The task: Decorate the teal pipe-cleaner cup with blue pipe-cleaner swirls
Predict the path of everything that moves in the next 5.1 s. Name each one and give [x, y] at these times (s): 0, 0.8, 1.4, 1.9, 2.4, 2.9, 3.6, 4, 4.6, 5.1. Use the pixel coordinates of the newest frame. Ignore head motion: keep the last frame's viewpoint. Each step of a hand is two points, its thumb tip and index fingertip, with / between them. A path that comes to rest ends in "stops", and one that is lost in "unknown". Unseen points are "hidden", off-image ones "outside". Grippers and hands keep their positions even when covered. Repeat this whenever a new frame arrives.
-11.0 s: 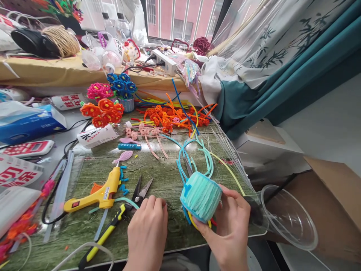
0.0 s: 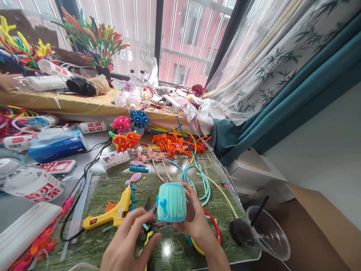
teal pipe-cleaner cup: [171, 202] [158, 202] [157, 202] [157, 202] [156, 202] [157, 202] [157, 203] [157, 204] stops
left hand: [152, 224]/[151, 206] [138, 212]/[150, 182] [145, 211]/[153, 181] [146, 213]/[153, 181] [145, 212]/[152, 180] [146, 213]/[153, 181] [146, 214]/[153, 181] [145, 214]/[153, 182] [141, 217]/[152, 183] [142, 218]/[152, 183]
right hand: [170, 230]/[180, 186] [168, 226]/[169, 178] [166, 222]/[169, 179] [165, 222]/[167, 182] [163, 221]/[167, 183] [163, 219]/[167, 183] [162, 221]/[166, 184] stops

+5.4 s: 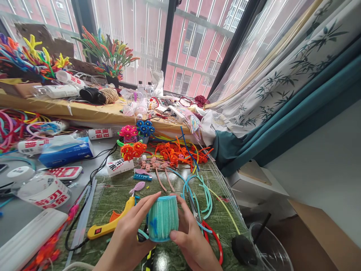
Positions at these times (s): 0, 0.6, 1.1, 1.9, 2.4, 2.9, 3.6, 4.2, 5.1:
teal pipe-cleaner cup: [163, 218] [164, 218] [163, 218] [163, 219] [162, 217] [159, 223] [157, 225] stops
left hand: [146, 231]/[161, 195] [147, 230]/[161, 195] [148, 229]/[161, 195] [145, 232]/[160, 195] [154, 230]/[156, 195] [153, 237]/[150, 194] [167, 226]/[150, 185] [151, 238]/[146, 197] [146, 238]/[144, 198]
right hand: [172, 238]/[171, 198] [173, 237]/[171, 197] [172, 236]/[171, 197] [173, 238]/[171, 198] [177, 240]/[173, 197] [182, 243]/[169, 245] [177, 243]/[167, 246] [175, 245]/[168, 247] [176, 242]/[168, 244]

